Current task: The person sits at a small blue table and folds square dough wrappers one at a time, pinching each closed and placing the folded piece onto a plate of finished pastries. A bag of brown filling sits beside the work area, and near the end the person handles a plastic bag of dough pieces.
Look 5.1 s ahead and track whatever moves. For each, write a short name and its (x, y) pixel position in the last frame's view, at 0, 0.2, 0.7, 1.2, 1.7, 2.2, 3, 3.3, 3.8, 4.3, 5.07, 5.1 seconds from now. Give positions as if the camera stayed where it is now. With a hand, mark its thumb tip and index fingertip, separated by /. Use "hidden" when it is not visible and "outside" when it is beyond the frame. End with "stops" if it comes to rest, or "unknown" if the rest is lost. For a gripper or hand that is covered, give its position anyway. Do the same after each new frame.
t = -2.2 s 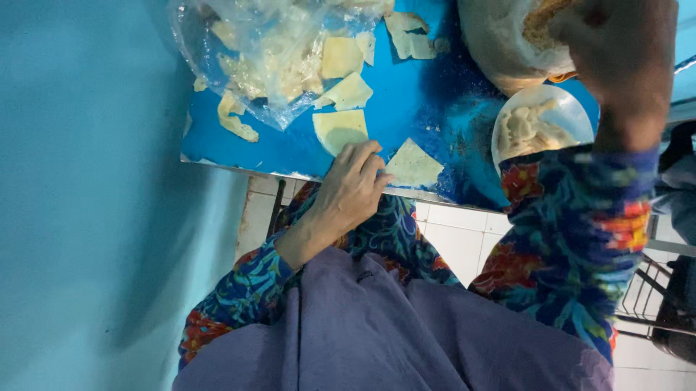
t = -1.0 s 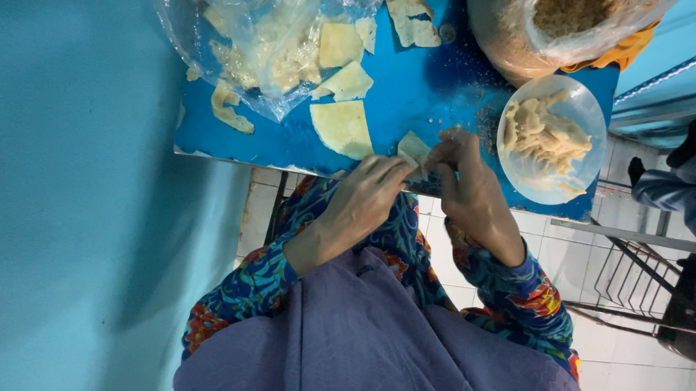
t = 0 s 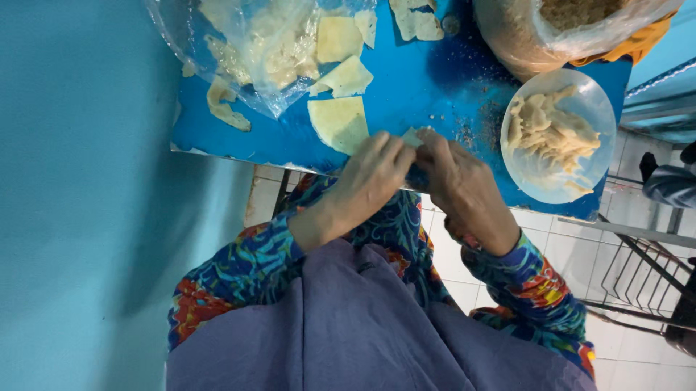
pale dough wrapper: (412, 141) (412, 149) (414, 138) (411, 127) hidden hidden hidden hidden hidden hidden hidden hidden
pale yellow dough wrapper: (338, 122) (338, 122) (338, 122) (338, 122) (350, 128) (407, 131) (394, 149) (364, 116) (347, 118) stops
left hand: (396, 164)/(405, 153) (403, 146)/(401, 146) (393, 166)/(398, 157) (416, 146)/(402, 98) (331, 117)/(326, 103) (404, 151)/(400, 109) (382, 133)/(382, 105) (363, 134)/(372, 107) (406, 195)/(406, 175) (403, 197)/(408, 177) stops
right hand: (424, 163)/(424, 134) (419, 152)/(415, 111) (427, 159)/(423, 131) (425, 150)/(424, 103) (494, 41)/outside (411, 151)/(442, 109) (450, 146)/(467, 119) (437, 160)/(451, 143) (510, 194)/(518, 156) (484, 183)/(481, 161) (538, 120)/(524, 109) (556, 113)/(544, 101)

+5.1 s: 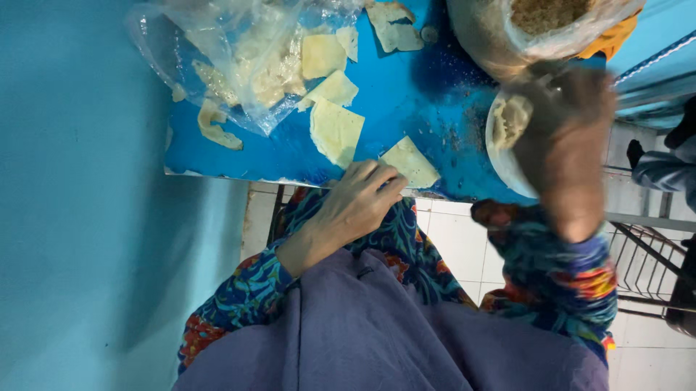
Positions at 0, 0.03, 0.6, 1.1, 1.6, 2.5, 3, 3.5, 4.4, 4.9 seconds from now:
pale dough wrapper: (411, 164) (412, 164) (410, 167) (410, 167) (410, 167) (409, 160) (408, 155) (405, 153) (408, 150) (405, 156)
left hand: (401, 199)/(405, 182) (401, 198)/(405, 182) (409, 204)/(413, 186) (390, 176)/(379, 169) (386, 174)/(377, 174) (403, 189)/(408, 174) (396, 171)/(403, 164) (401, 174)/(400, 170) (391, 172)/(396, 162) (399, 160)/(391, 156)
right hand: (522, 118)/(508, 108) (538, 110)/(526, 100) outside (545, 32)/(556, 11) (436, 180)/(424, 160) (436, 171)/(434, 145) (416, 190)/(413, 152) (417, 166)/(411, 136) (426, 177)/(414, 146) (427, 168)/(416, 131)

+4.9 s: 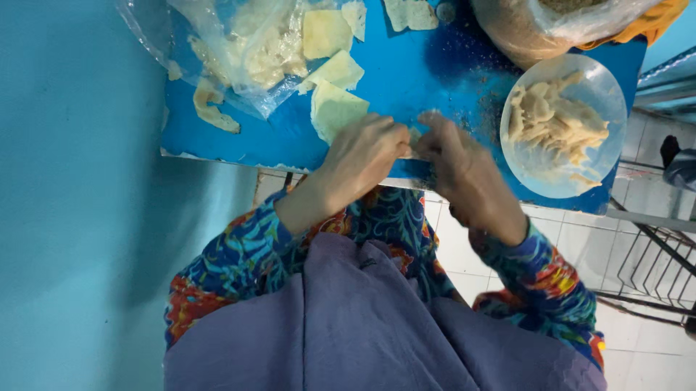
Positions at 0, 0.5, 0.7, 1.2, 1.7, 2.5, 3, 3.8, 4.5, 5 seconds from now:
pale dough wrapper: (413, 146) (418, 142) (416, 146) (419, 127) hidden hidden hidden hidden hidden hidden
pale dough wrapper: hidden hidden hidden hidden hidden (436, 147) (413, 143) (420, 150) stops
pale yellow dough wrapper: (336, 111) (336, 111) (336, 111) (336, 111) (362, 138) (396, 143) (317, 103) stops
left hand: (408, 149)/(400, 145) (392, 165)/(397, 156) (392, 169)/(398, 151) (362, 118)/(362, 82) (358, 120)/(351, 111) (383, 129)/(378, 119) (388, 168)/(393, 151) (389, 170)/(393, 165) (390, 166)/(395, 163) (390, 162)/(393, 161)
right hand: (437, 159)/(426, 120) (433, 167)/(425, 130) (438, 174)/(424, 141) (447, 141)/(449, 86) (426, 119)/(445, 59) (456, 140)/(500, 93) (433, 169)/(444, 129) (550, 178)/(526, 159) (472, 140)/(460, 134) outside

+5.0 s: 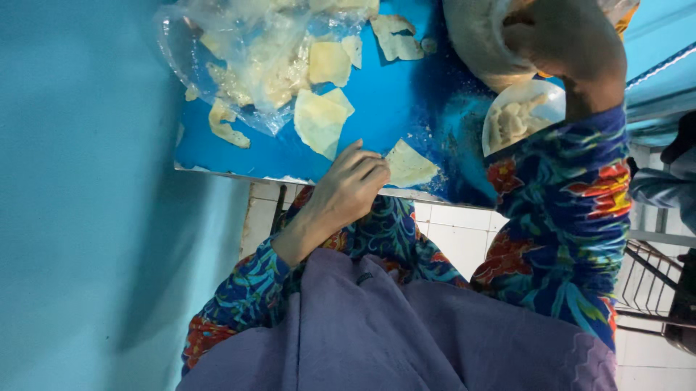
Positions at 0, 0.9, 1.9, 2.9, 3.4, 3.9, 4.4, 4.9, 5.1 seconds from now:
pale dough wrapper: (410, 165) (410, 165) (409, 167) (402, 150) (403, 163) (406, 148) (404, 158) (405, 117) hidden
pale yellow dough wrapper: (319, 123) (319, 123) (319, 123) (319, 123) (319, 123) (319, 123) (319, 123) (328, 134) (346, 133)
left hand: (382, 177)/(385, 177) (385, 171)/(376, 162) (393, 178)/(390, 173) (396, 171)/(398, 166) (398, 163)/(397, 162) (385, 170)/(391, 161) (395, 185)/(390, 149) (316, 115)/(317, 104) (334, 127)/(329, 118)
right hand: (516, 33)/(516, 30) (547, 30)/(551, 18) (437, 167)/(435, 138) (414, 166)/(409, 126) (413, 164)/(405, 123) (412, 168)/(411, 140) (421, 182)/(412, 148) (440, 112)/(435, 68) (427, 123)/(456, 54)

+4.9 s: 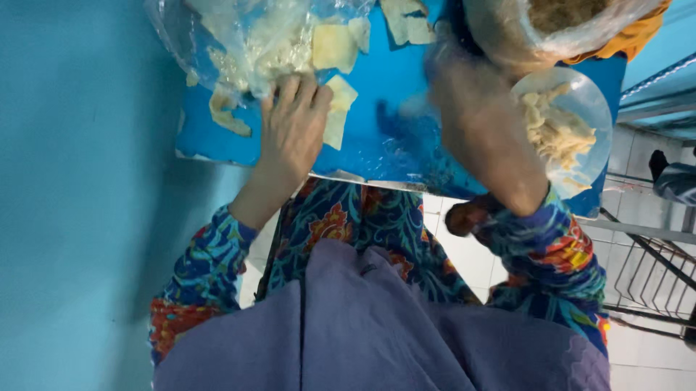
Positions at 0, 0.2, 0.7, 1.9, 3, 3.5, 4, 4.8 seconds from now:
pale yellow dough wrapper: (333, 123) (351, 122) (416, 142) (425, 147) (414, 158) (422, 157) stops
left hand: (323, 102)/(324, 91) (341, 116)/(336, 106) (415, 160)/(412, 116) (413, 189)/(412, 169) (413, 195)/(418, 183) (407, 192)/(418, 181) (404, 184)/(414, 177) (402, 161)/(390, 152)
right hand: (452, 102)/(448, 53) (438, 113)/(471, 38) (431, 148)/(471, 82) (497, 183)/(525, 135) (436, 158)/(429, 122) (435, 168)/(439, 130) outside (435, 147)/(446, 114)

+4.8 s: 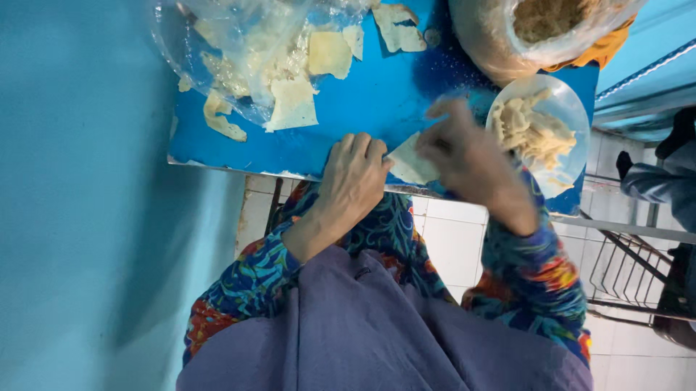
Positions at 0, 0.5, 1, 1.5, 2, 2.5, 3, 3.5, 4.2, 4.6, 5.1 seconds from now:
pale yellow dough wrapper: (410, 161) (414, 160) (414, 157) (413, 148) (409, 145) (412, 153) (410, 148) (411, 133) hidden hidden hidden
torn dough wrapper: (291, 104) (291, 104) (291, 104) (291, 104) (291, 104) (291, 104) (291, 104) (291, 104) (344, 136) (402, 162) (416, 170)
left hand: (392, 164)/(380, 155) (391, 161)/(384, 164) (394, 182)/(408, 165) (394, 171)/(399, 168) (402, 166)/(407, 157) (398, 152)/(400, 151) (389, 169)/(397, 158) (409, 145)/(402, 100) (335, 137)/(327, 129) (410, 156)/(399, 139) (402, 164)/(401, 159)
right hand: (425, 151)/(435, 119) (446, 170)/(452, 143) (438, 168)/(444, 140) (419, 187)/(427, 146) (420, 160)/(425, 127) (424, 157)/(424, 118) (425, 163)/(428, 145) (430, 154)/(431, 108) (439, 142)/(461, 74) (418, 169)/(445, 118) (432, 153)/(460, 105)

